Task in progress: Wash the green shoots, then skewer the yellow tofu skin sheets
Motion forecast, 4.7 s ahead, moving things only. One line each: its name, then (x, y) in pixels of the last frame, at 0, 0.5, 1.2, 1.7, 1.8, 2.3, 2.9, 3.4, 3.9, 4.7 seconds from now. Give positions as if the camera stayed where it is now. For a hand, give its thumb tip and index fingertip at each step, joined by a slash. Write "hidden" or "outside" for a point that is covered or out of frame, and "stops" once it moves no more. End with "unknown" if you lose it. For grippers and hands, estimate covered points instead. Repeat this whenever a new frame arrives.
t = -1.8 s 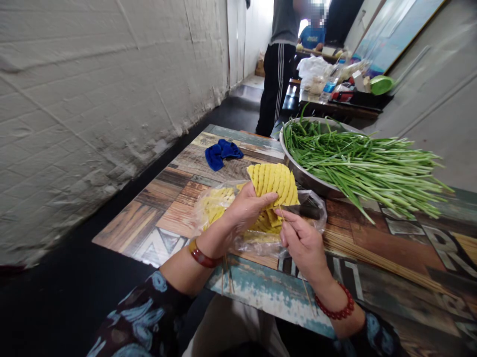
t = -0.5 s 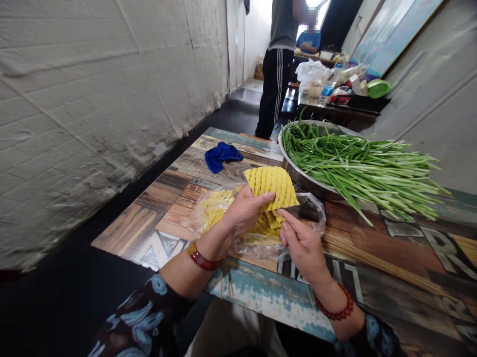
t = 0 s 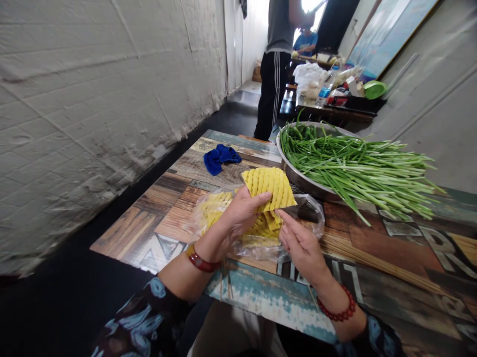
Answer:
yellow scored tofu skin sheet: (270, 187) (270, 187) (274, 191) (272, 190) (273, 190) (275, 192) (277, 194) (268, 193) stops
thin bamboo skewer: (285, 228) (285, 228) (286, 231) (286, 230) (287, 230) (287, 231) (288, 233) (279, 233) stops
left hand: (277, 195)/(277, 186) (278, 195)/(279, 183) (282, 201)/(285, 192) (280, 197)/(283, 189) (281, 197)/(284, 190) (285, 200)/(286, 195) (286, 201)/(288, 197) (274, 188)/(271, 184) stops
right hand: (282, 228)/(273, 211) (284, 226)/(273, 211) (284, 222)/(275, 219) (284, 221)/(274, 219) (284, 221)/(274, 220) (284, 220)/(275, 222) (284, 219)/(277, 224) (278, 223)/(271, 227) stops

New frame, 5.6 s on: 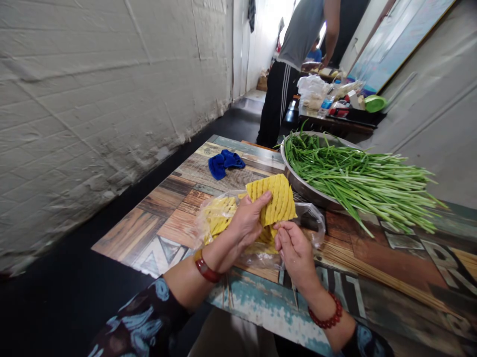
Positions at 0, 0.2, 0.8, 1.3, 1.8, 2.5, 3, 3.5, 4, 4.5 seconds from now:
left hand: (279, 193)/(276, 191) (279, 194)/(277, 194) (275, 191)/(275, 193) (277, 193)/(273, 190) (278, 194)/(274, 192) (268, 187)/(267, 185) (267, 186)/(266, 186) (269, 188)/(268, 187) (271, 189)/(269, 188) (272, 190)/(270, 190)

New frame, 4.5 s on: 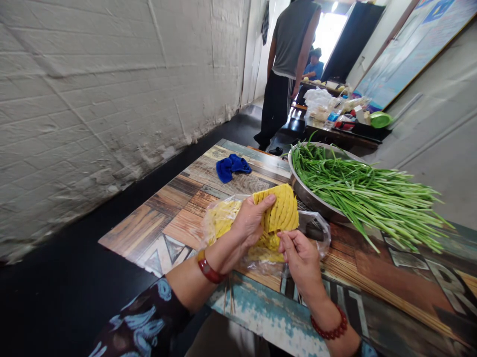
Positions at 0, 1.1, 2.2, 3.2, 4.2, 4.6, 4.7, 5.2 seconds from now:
yellow scored tofu skin sheet: (277, 208) (277, 208) (279, 209) (279, 210) (271, 198) (269, 193) (269, 193) (279, 201)
left hand: (282, 197)/(279, 196) (278, 193)/(275, 193) (280, 194)/(278, 195) (279, 194)/(275, 194) (276, 194)/(274, 188) (275, 193)/(271, 183) (276, 194)/(272, 184) (280, 194)/(282, 189)

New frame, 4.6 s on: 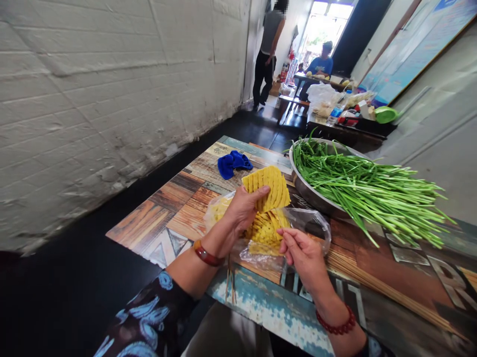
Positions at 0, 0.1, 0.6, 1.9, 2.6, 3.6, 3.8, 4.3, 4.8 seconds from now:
yellow scored tofu skin sheet: (268, 188) (268, 189) (278, 197) (280, 195) (274, 199) (266, 191) stops
thin bamboo skewer: (284, 230) (284, 229) (287, 229) (295, 226) (284, 229) stops
left hand: (274, 188)/(271, 179) (275, 189)/(272, 180) (280, 190)/(282, 185) (267, 177)/(278, 184) (274, 187)/(268, 182) (261, 177)/(257, 173) (259, 175)/(255, 171) (255, 174)/(254, 174) (257, 176)/(254, 176)
right hand: (283, 233)/(275, 233) (283, 232)/(275, 233) (285, 229)/(277, 229) (295, 231)/(285, 227) (283, 234)/(276, 231) (283, 239)/(275, 238) (283, 238)/(276, 237) (285, 236)/(278, 235) (286, 236)/(279, 235)

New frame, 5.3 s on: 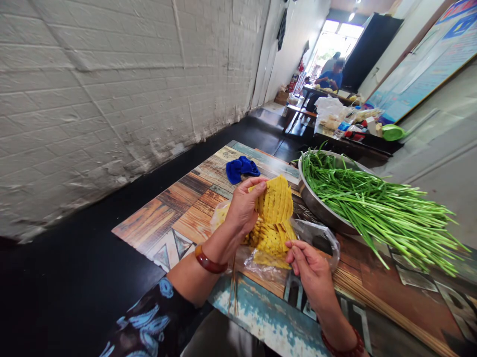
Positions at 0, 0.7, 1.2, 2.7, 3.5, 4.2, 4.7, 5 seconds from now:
yellow scored tofu skin sheet: (274, 200) (275, 202) (278, 203) (300, 207) (284, 262) (253, 264) (237, 235) (235, 234)
thin bamboo skewer: (288, 238) (289, 238) (288, 238) (314, 253) (310, 322) (271, 311) (241, 274) (237, 270)
left hand: (273, 184)/(266, 183) (276, 185)/(269, 184) (277, 186)/(270, 185) (238, 196)/(236, 185) (228, 200)/(230, 200) (245, 244)/(246, 238) (228, 223)/(233, 217) (225, 219)/(228, 218)
right hand: (293, 246)/(285, 245) (293, 245)/(284, 244) (290, 245)/(282, 244) (316, 275)/(305, 259) outside/(295, 318) (275, 350)/(261, 311) (235, 298)/(233, 276) (234, 289)/(229, 271)

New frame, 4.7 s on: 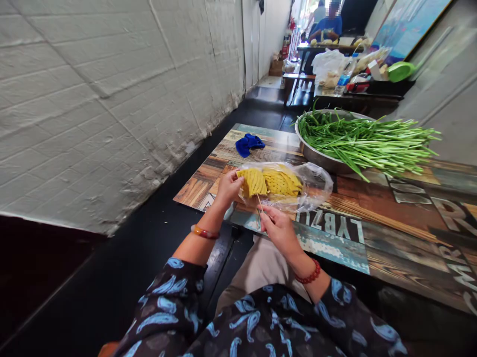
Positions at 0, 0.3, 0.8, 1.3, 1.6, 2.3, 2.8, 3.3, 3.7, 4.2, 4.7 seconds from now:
left hand: (245, 179)/(248, 176) (243, 179)/(245, 179) (240, 178)/(243, 176) (234, 179)/(232, 172) (242, 190)/(237, 178) (238, 186)/(243, 180) (261, 189)/(263, 180) (285, 195)/(288, 191) (272, 171)/(283, 162) (279, 168)/(285, 163) (278, 187)/(288, 181)
right hand: (259, 214)/(256, 209) (257, 211)/(253, 208) (257, 201)/(253, 200) (253, 206)/(252, 200) (258, 213)/(254, 203) (250, 208)/(242, 203) (285, 207)/(278, 198) (315, 184)/(309, 175) (304, 182)/(293, 175) (314, 171)/(305, 166) (298, 180)/(293, 178)

